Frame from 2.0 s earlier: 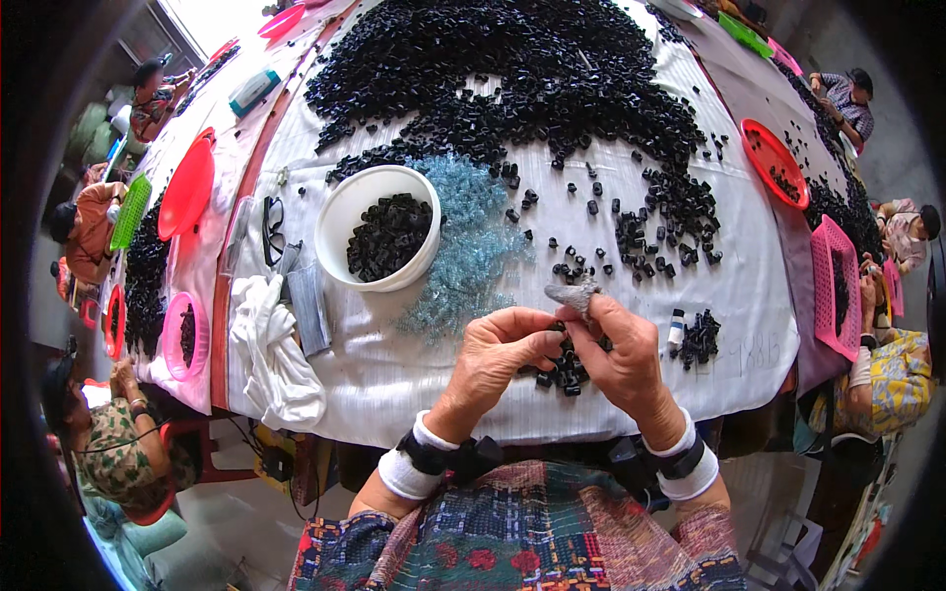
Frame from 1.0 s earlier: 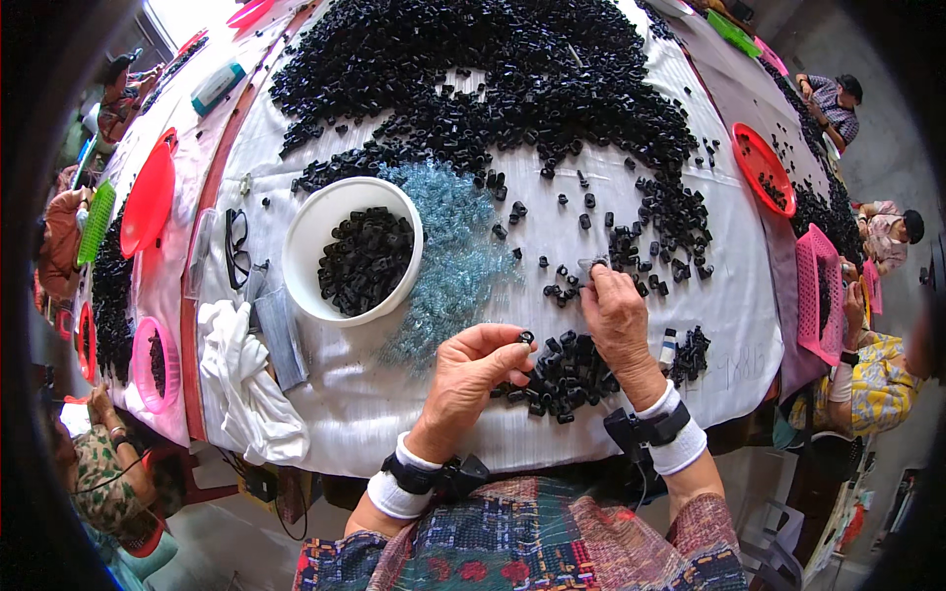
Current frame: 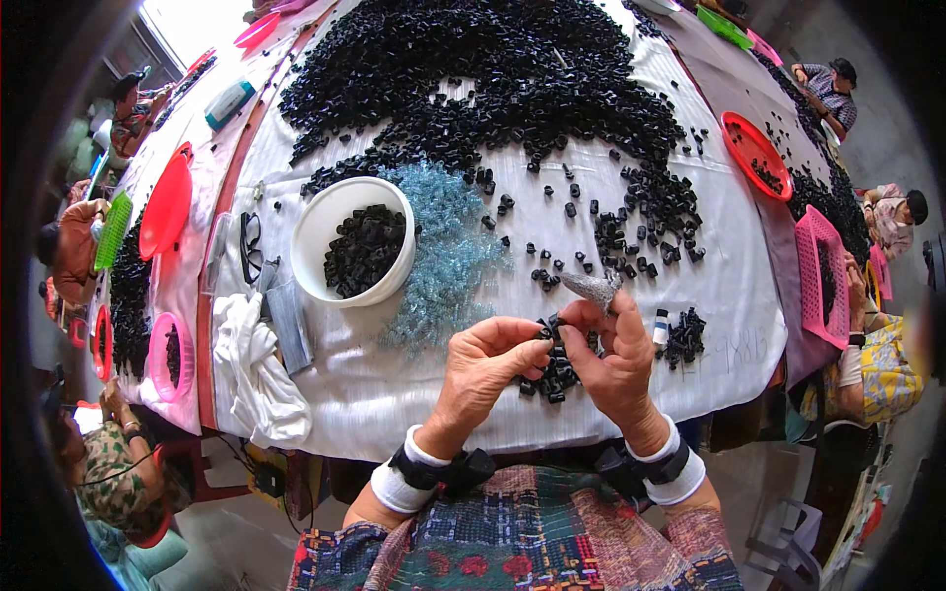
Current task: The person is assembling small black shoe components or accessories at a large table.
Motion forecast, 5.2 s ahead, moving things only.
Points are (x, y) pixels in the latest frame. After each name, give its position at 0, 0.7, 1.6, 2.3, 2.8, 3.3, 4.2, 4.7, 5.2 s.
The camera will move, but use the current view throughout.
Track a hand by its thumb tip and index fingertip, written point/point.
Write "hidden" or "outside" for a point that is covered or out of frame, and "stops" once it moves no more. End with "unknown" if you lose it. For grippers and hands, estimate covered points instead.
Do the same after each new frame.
left hand: (539, 344)/(541, 331) (543, 357)/(542, 346) (533, 345)/(537, 343) (542, 352)/(542, 352) (533, 340)/(540, 346) (536, 345)/(541, 349) (542, 335)/(545, 336) (547, 347)/(547, 344) (535, 334)/(534, 334)
right hand: (569, 332)/(582, 295) (563, 343)/(574, 320) (537, 370)/(552, 333) (537, 370)/(552, 345) (542, 364)/(561, 338) (542, 362)/(557, 347) (543, 350)/(561, 320) (542, 362)/(560, 338) (543, 361)/(562, 335)

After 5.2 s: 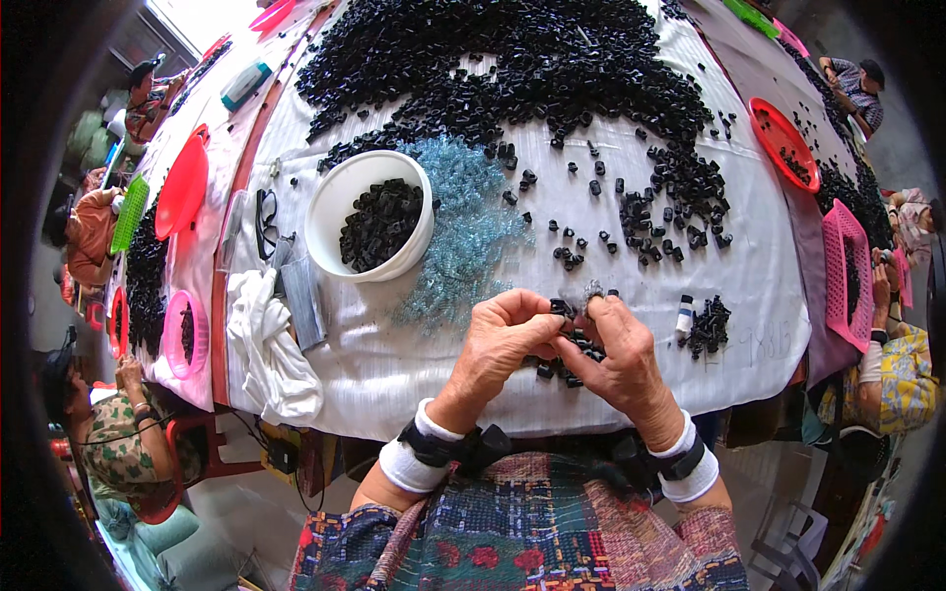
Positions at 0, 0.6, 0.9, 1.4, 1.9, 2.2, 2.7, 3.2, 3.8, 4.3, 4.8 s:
small black plastic cap: (568, 322) hidden hidden hidden hidden hidden hidden hidden (572, 335) (567, 347) (561, 345)
left hand: (555, 314)/(555, 314) (566, 341)/(561, 344) (568, 342)/(562, 345) (567, 349)/(561, 352) (569, 349)/(563, 352) (564, 352)/(561, 351) (555, 336)/(557, 341) (561, 338)/(563, 334) (559, 340)/(567, 336) (562, 355)/(561, 347) (560, 355)/(559, 347)
right hand: (563, 342)/(584, 316) (556, 360)/(571, 323) (560, 355)/(579, 320) (555, 365)/(570, 331) (559, 361)/(578, 335) (553, 362)/(572, 346) (559, 354)/(580, 335) (565, 348)/(584, 325) (583, 342)/(582, 315) (580, 348)/(580, 328) (573, 350)/(571, 328)

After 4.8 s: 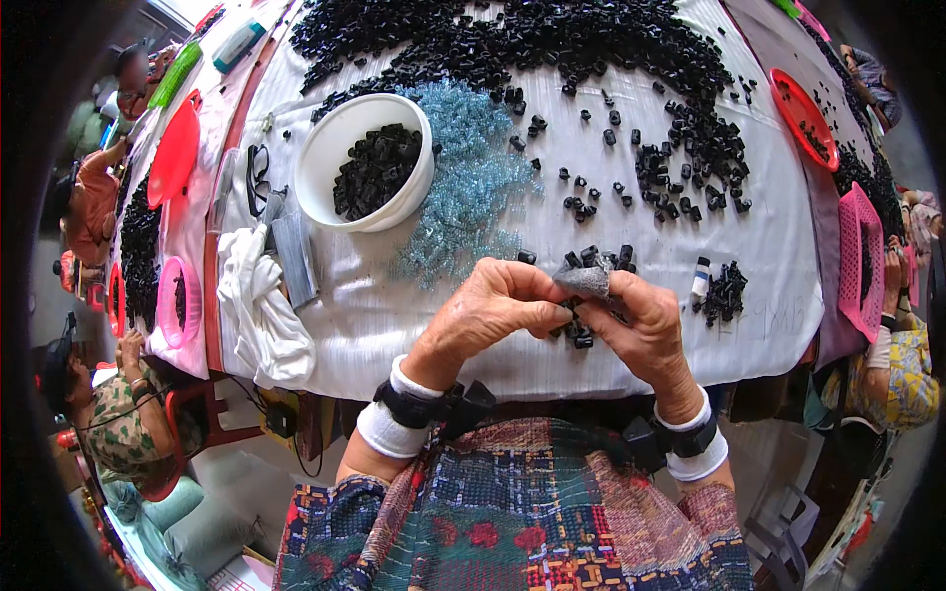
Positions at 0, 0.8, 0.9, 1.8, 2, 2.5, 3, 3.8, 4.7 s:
small black plastic cap: (571, 304) (579, 303) (579, 305) hidden hidden hidden (577, 288) hidden (387, 168)
left hand: (569, 316)/(568, 307) (568, 304)/(572, 303) (567, 307)/(571, 305) (569, 283)/(570, 283) (568, 285)/(571, 286) (566, 292)/(570, 295) (562, 283)/(573, 290) (564, 279)/(579, 298) (370, 174)/(387, 174)
right hand: (583, 311)/(582, 286) (592, 312)/(595, 294) (590, 312)/(594, 296) (558, 312)/(584, 280) (559, 308)/(584, 282) (574, 309)/(594, 291) (574, 305)/(599, 294) (585, 324)/(609, 302) (590, 280)/(601, 266)

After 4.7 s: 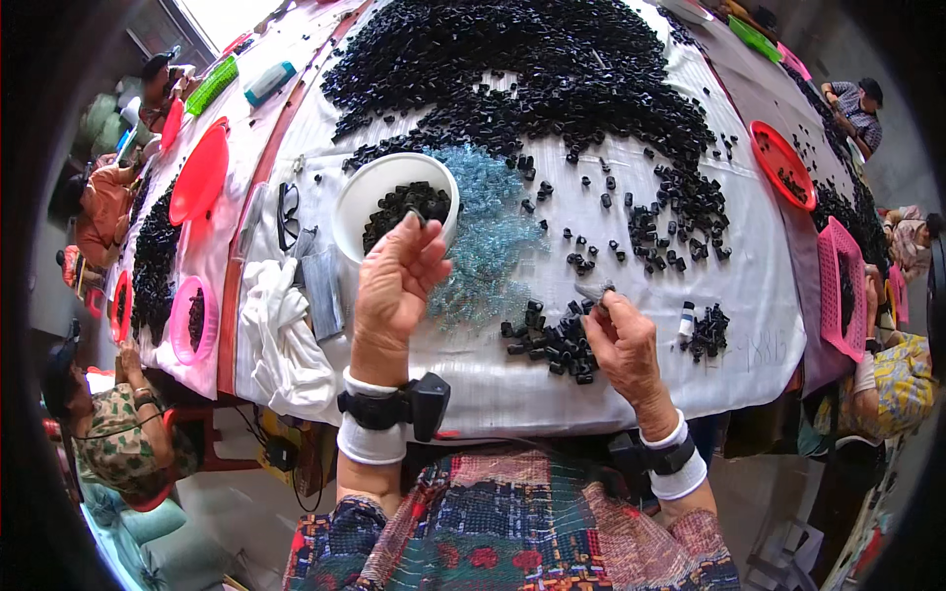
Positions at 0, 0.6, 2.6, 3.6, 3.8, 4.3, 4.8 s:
left hand: (404, 222)/(417, 224) (469, 289)/(485, 277) (521, 306)/(527, 303) (531, 320)/(539, 309) (538, 324)/(541, 311) (547, 326)/(547, 316) (552, 329)/(553, 315)
right hand: (589, 323)/(599, 310) (548, 303)/(538, 276) (572, 304)/(574, 266) (613, 285)/(609, 266) (606, 293)/(608, 270) (571, 331)/(566, 305) (576, 319)/(580, 296)

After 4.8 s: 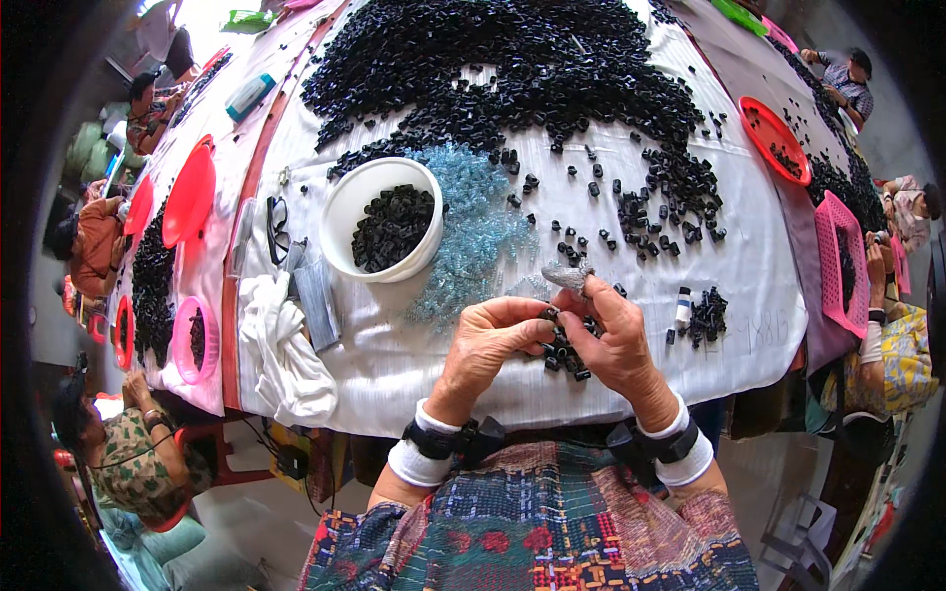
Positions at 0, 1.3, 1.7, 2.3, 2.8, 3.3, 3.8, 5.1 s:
small black plastic cap: (550, 315) (523, 321) (531, 322) (533, 315) (561, 315) (569, 323) (561, 322) hidden
left hand: (545, 325)/(546, 309) (515, 330)/(521, 318) (522, 330)/(526, 319) (528, 325)/(531, 314) (554, 327)/(556, 315) (564, 336)/(565, 322) (561, 337)/(562, 323) (544, 332)/(550, 332)
right hand: (569, 313)/(570, 291) (588, 271)/(580, 250) (591, 262)/(586, 243) (583, 278)/(577, 254) (574, 312)/(578, 292) (580, 318)/(585, 305) (577, 321)/(577, 313) (539, 355)/(556, 325)

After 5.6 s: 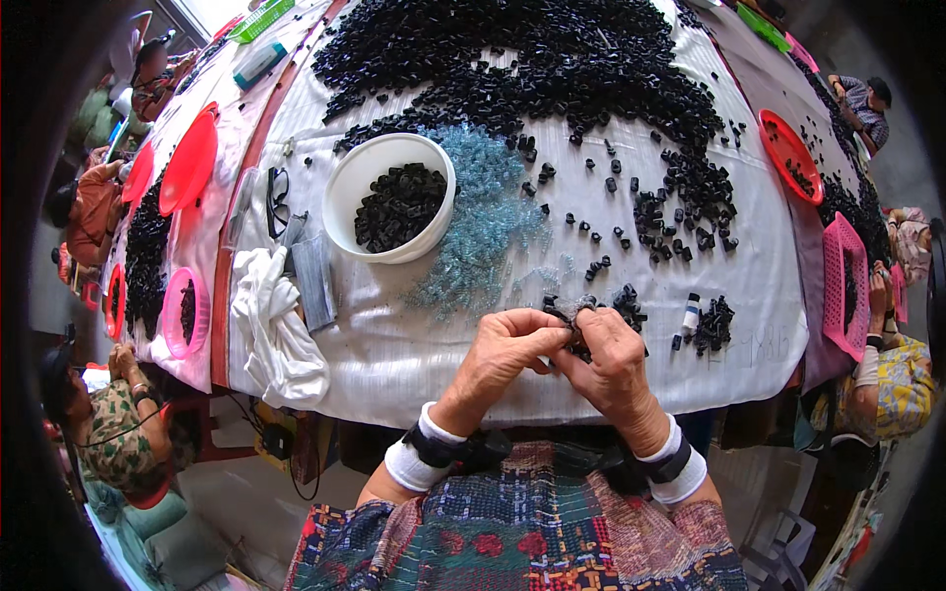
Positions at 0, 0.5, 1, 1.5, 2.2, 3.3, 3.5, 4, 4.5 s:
left hand: (561, 331)/(563, 332) (551, 323)/(559, 330) (560, 331)/(566, 339) (566, 341)/(571, 351) (383, 205)/(410, 196) (486, 284)/(499, 279) (515, 294)/(522, 291) (518, 312)/(522, 301) (503, 308)/(508, 295)
right hand: (558, 346)/(577, 325) (554, 345)/(574, 328) (556, 353)/(580, 329) (564, 358)/(586, 336) (628, 279)/(629, 267) (558, 300)/(554, 275) (559, 310)/(553, 282) (577, 291)/(578, 268) (556, 279)/(546, 253)

